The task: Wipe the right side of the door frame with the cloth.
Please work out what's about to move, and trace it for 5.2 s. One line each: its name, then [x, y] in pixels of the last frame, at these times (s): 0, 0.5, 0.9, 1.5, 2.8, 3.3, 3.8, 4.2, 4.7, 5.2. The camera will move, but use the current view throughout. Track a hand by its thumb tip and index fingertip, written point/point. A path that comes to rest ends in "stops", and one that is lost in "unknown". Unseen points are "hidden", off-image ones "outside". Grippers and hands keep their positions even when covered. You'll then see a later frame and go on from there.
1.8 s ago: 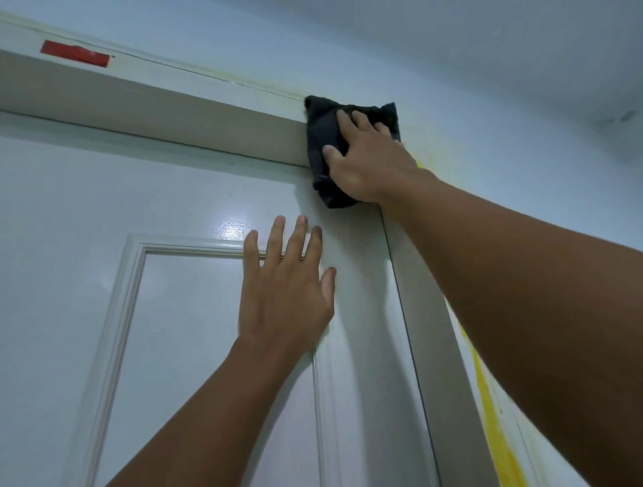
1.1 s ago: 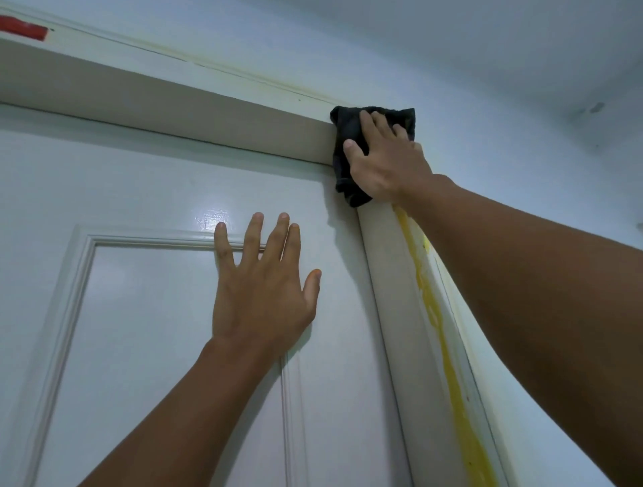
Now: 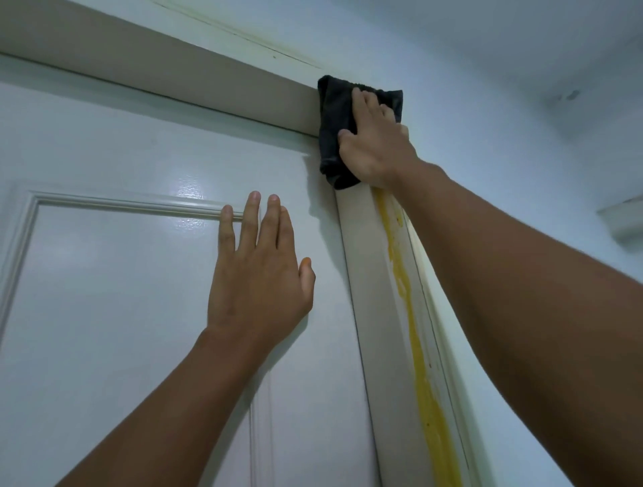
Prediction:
dark gray cloth: [356, 129] [362, 147] [374, 192] [376, 199] [387, 232] [404, 275] [408, 279] [402, 271] [411, 297] [430, 371]
left hand: [304, 259]/[276, 209] [304, 261]/[276, 213] [312, 281]/[286, 229] [314, 298]/[289, 245] [325, 348]/[299, 288] [325, 367]/[299, 306] [326, 377]/[299, 315] [327, 379]/[299, 316] [331, 405]/[302, 339] [334, 434]/[303, 366]
right hand: [345, 131]/[358, 91] [350, 151]/[362, 109] [361, 192]/[367, 144] [363, 205]/[373, 153] [373, 243]/[382, 184] [382, 281]/[398, 219] [384, 289]/[398, 223] [381, 277]/[395, 214] [389, 307]/[403, 239] [405, 386]/[417, 304]

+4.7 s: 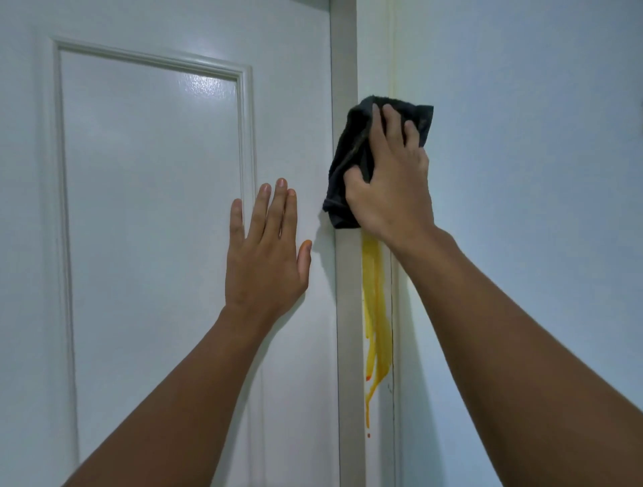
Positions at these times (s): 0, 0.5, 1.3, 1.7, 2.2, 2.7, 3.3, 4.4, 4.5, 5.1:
dark gray cloth: [377, 161] [378, 218] [380, 260] [381, 267] [382, 312] [385, 398] [383, 392] [381, 293] [379, 271] [374, 105]
left hand: [304, 238]/[284, 189] [304, 257]/[284, 209] [305, 285]/[286, 236] [307, 308]/[291, 262] [307, 332]/[291, 286] [306, 348]/[291, 301] [310, 351]/[293, 303] [300, 349]/[286, 300] stops
right hand: [355, 166]/[380, 105] [356, 226]/[379, 166] [357, 272]/[380, 211] [359, 280]/[382, 218] [361, 326]/[384, 265] [361, 415]/[389, 351] [358, 411]/[387, 353] [359, 308]/[384, 249] [360, 283]/[382, 229] [359, 115]/[378, 52]

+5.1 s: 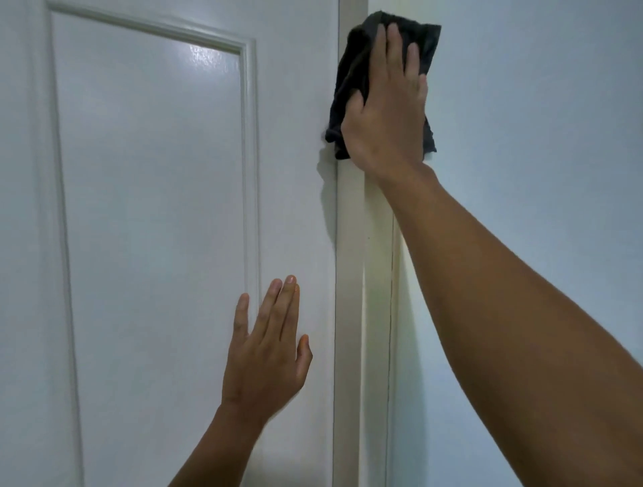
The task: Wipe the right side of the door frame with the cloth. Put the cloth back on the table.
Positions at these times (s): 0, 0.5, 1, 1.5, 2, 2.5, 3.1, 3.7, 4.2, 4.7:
dark gray cloth: [383, 86] [384, 93] [384, 36] [381, 199] [367, 264] [229, 343] [96, 431] hidden hidden hidden
left hand: [297, 335]/[286, 282] [299, 213]/[276, 156] [300, 188]/[275, 132] [326, 216]/[310, 180] [328, 240]/[341, 236] [202, 279]/[223, 277] [61, 370]/[71, 373] unknown
right hand: [367, 96]/[390, 29] [364, 107]/[387, 34] [365, 42]/outside [359, 206]/[380, 146] [377, 261]/[363, 208] [258, 296]/[259, 295] [120, 343]/[116, 346] unknown

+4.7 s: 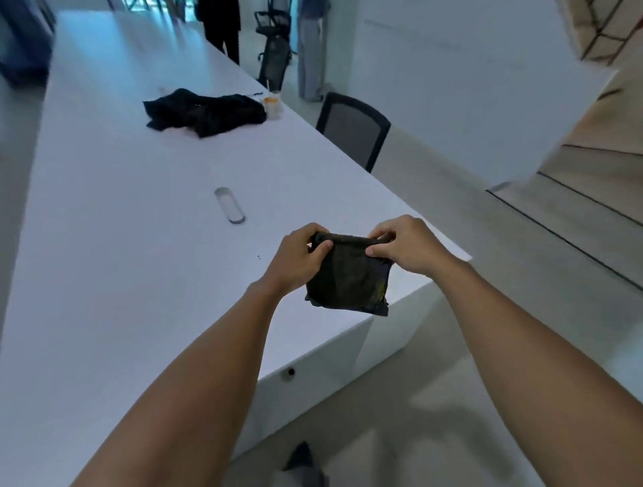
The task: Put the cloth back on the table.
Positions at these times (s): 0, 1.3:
dark gray cloth: [349, 273] [282, 282]
left hand: [328, 241]/[333, 243] [258, 267]/[255, 266]
right hand: [369, 254]/[368, 249] [284, 258]/[285, 257]

